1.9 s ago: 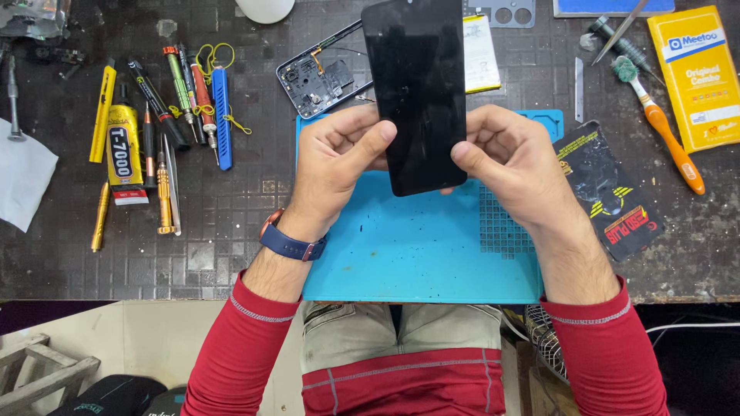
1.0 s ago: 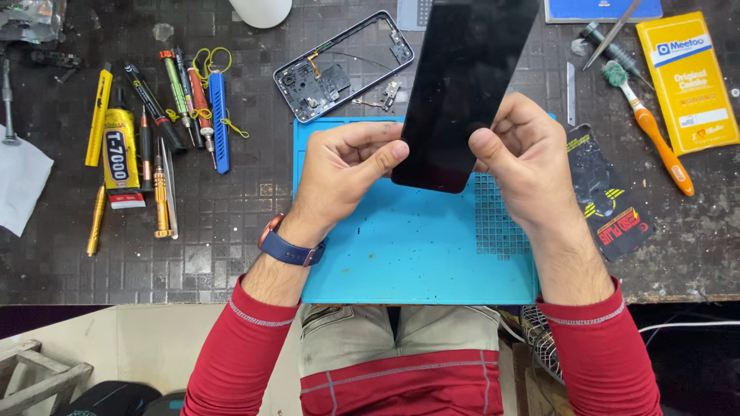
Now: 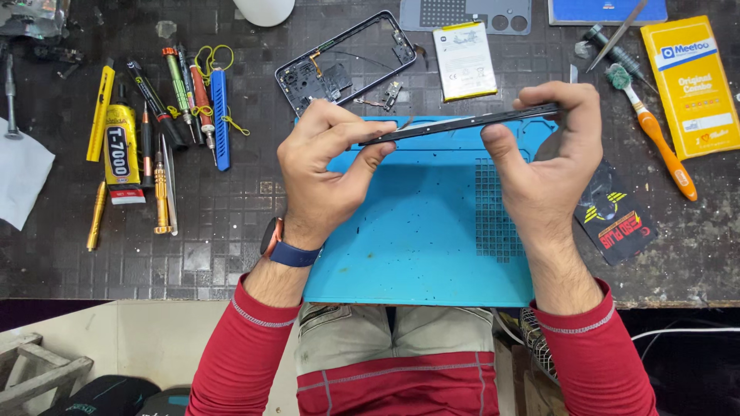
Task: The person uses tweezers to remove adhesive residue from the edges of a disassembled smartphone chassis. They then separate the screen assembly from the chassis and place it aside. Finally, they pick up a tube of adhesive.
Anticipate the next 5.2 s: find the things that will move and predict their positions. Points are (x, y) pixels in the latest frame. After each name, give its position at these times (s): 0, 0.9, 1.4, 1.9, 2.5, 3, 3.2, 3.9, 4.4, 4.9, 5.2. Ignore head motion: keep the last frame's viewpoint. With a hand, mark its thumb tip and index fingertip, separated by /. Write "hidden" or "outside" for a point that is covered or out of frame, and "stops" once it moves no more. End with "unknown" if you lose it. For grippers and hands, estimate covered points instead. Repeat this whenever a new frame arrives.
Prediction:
black phone screen panel: (460, 126) (465, 123) (461, 120) (456, 115) (434, 139) (462, 144) (459, 99) hidden hidden hidden hidden
silver and black phone chassis: (460, 122) (462, 114) (459, 111) (456, 112) (460, 133) (462, 148) (464, 113) (426, 156) (425, 170) (437, 154) (438, 147)
left hand: (391, 143)/(389, 123) (387, 141)/(386, 124) (383, 136)/(379, 116) (384, 130)/(376, 112) (361, 113)/(347, 88) (366, 117)/(400, 152) (357, 112)/(413, 160) (378, 122)/(386, 125) (416, 166)/(393, 139) (433, 214)/(412, 128) (433, 210)/(410, 123)
right hand: (479, 126)/(529, 99) (486, 123)/(528, 94) (513, 102)/(522, 87) (529, 97)/(518, 89) (540, 109)/(536, 81) (535, 115)/(541, 115) (551, 99)/(547, 104) (486, 154)/(484, 103) (476, 166)/(458, 132) (505, 141)/(480, 96) (522, 151)/(491, 79)

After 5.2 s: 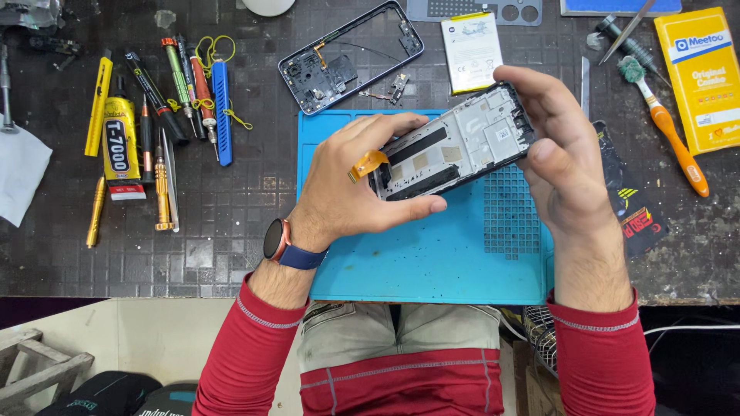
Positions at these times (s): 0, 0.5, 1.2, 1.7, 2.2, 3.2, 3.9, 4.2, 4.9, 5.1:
black phone screen panel: hidden (467, 176) (457, 171) (533, 217) (632, 179) (610, 59) (579, 56) (582, 49) (563, 61) (563, 61)
silver and black phone chassis: (450, 146) (452, 142) (436, 136) (402, 108) (404, 116) (417, 175) (420, 215) stops
left hand: (443, 210)/(421, 120) (443, 206)/(421, 122) (416, 170)/(425, 135) (371, 129)/(412, 123) (378, 121)/(415, 145) (388, 195)/(401, 166) (405, 186)/(403, 180) (404, 184)/(402, 181) (400, 180)/(398, 178) (397, 167)/(393, 161)
right hand: (541, 151)/(505, 76) (525, 161)/(508, 78) (529, 164)/(525, 116) (654, 155)/(602, 161) (728, 105)/(670, 101) (668, 100)/(687, 68) (631, 99)/(649, 76) (630, 93)/(636, 77) (659, 97)/(686, 79) (661, 93)/(685, 79)

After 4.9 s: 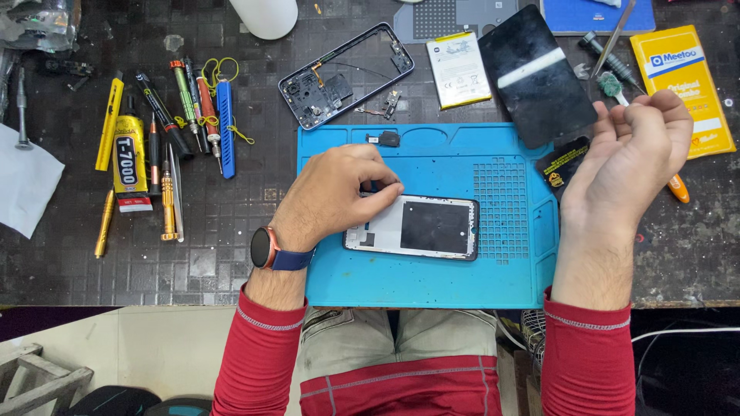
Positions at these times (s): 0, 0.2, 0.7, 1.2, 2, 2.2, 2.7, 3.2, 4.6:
yellow T-7000 adhesive tube: (131, 162) (131, 162) (131, 162) (118, 140) (458, 144) (489, 127) (512, 133) (522, 133) (497, 137)
black adhesive tube cap: (131, 104) (131, 104) hidden hidden (370, 140) (404, 137) (419, 147) (434, 164) (359, 157)
left hand: (395, 189)/(394, 187) (393, 177)/(389, 171) (183, 117)/(169, 101) (129, 134)/(95, 129) (430, 148)/(426, 135) (429, 148)/(425, 117) (434, 159)/(444, 134) (432, 149)/(417, 190) (367, 166)/(350, 160)
right hand: (635, 110)/(659, 94) (638, 107)/(659, 94) (624, 108)/(639, 95) (618, 112)/(628, 98) (487, 150)/(471, 130) (512, 124)/(500, 128) (523, 127)/(471, 116) (533, 125)/(474, 126) (490, 148)/(467, 137)

